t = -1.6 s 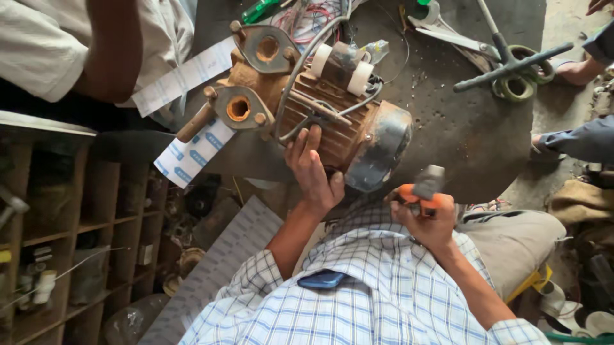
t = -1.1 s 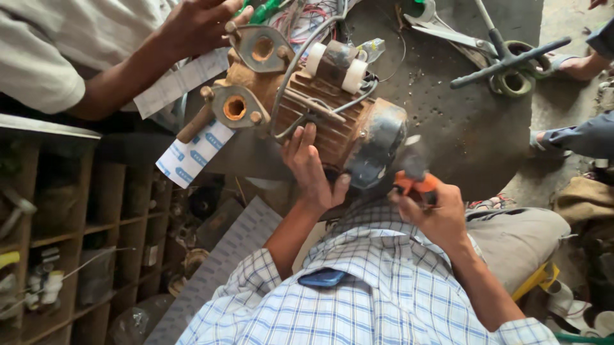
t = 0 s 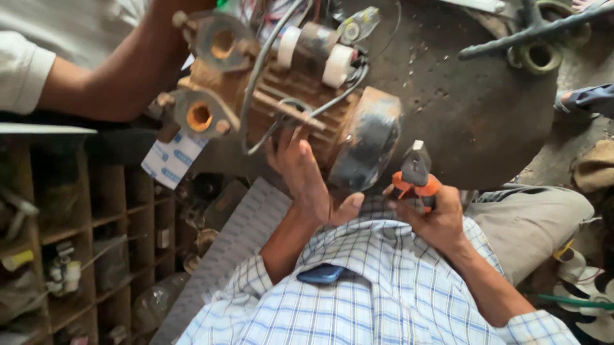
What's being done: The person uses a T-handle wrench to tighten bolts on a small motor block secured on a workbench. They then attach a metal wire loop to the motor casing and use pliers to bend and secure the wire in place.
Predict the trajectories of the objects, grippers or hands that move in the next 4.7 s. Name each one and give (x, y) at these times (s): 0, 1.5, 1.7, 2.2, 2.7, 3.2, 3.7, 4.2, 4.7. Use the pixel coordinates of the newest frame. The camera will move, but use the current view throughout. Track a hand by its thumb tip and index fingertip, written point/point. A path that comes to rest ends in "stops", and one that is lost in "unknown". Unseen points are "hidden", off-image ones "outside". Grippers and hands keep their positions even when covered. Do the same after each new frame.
rusty water pump motor: (296, 110) (307, 115) (311, 114) (310, 122) (302, 125) (303, 123) (320, 126) stops
orange-handled pliers: (415, 182) (445, 168) (424, 182) (455, 175) (448, 159) (445, 145) (457, 94) (472, 101) (472, 101)
left hand: (359, 189)/(299, 143) (372, 151)/(369, 121) (376, 164)/(369, 130) (371, 167)/(359, 147) (366, 169)/(354, 158) (368, 168)/(354, 156) (361, 199)/(357, 186) (310, 151)/(299, 126) (274, 115)/(241, 58)
right hand: (393, 205)/(398, 184) (451, 197)/(435, 172) (437, 211)/(417, 184) (447, 212)/(427, 182) (466, 196)/(427, 166) (470, 170)/(433, 150) (457, 141)/(495, 100) (498, 211)/(516, 192) (528, 226)/(540, 214)

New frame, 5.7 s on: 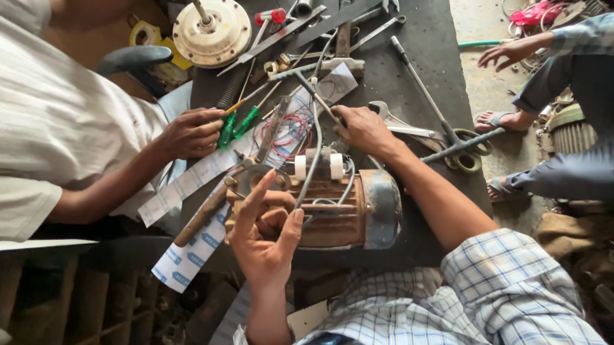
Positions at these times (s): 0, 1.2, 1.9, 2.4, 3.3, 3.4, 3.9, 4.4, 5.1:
T-handle socket wrench: (326, 107) (439, 142) stops
grey power cable: (318, 129) (318, 129) (325, 88) (378, 101) (546, 327) outside outside (499, 336) (522, 254)
left hand: (297, 212)/(268, 175) (311, 231)/(282, 197) (324, 237)/(298, 206) (326, 253)/(334, 228) (426, 270)/(426, 246) (426, 260)/(421, 234) (382, 220)/(379, 202) (332, 221)/(347, 205) (302, 230)/(320, 249)
right hand: (334, 126)/(332, 107) (340, 59)/(332, 27) (328, 23)/(318, 4) outside outside outside outside outside outside

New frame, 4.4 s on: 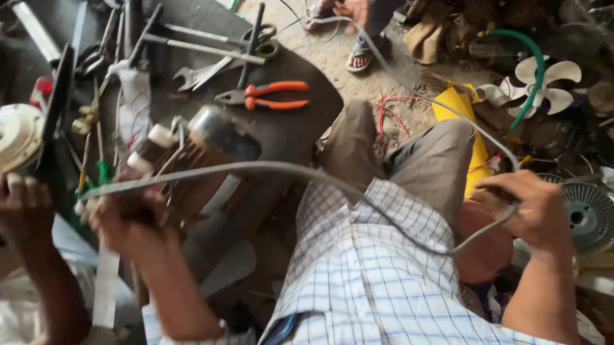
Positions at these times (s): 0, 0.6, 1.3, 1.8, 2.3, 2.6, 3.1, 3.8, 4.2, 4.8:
rusty water pump motor: (187, 168) (187, 168) (187, 168) (187, 168) (198, 212) (190, 218) (195, 187) (175, 187) stops
grey power cable: (369, 203) (363, 126) (346, 71) (326, 115) (326, 115) (326, 115) (326, 115) (326, 115) (326, 115) (248, 109)
left hand: (100, 201)/(129, 182) (82, 222)/(120, 227) (90, 207)/(115, 192) (123, 234)/(61, 228) (96, 255)/(69, 238) (80, 239)/(64, 213) (145, 257)/(129, 233) (94, 236)/(73, 213) (108, 226)/(92, 204) (262, 247)/(241, 225)
right hand: (476, 194)/(486, 182) (524, 207)/(527, 205) (376, 171)/(382, 158) (250, 204)/(253, 158) (226, 222)/(248, 164) (218, 244)/(244, 186) (216, 148)/(206, 125) (271, 169)/(268, 144) (407, 93)/(420, 76) (296, 105)/(290, 95)

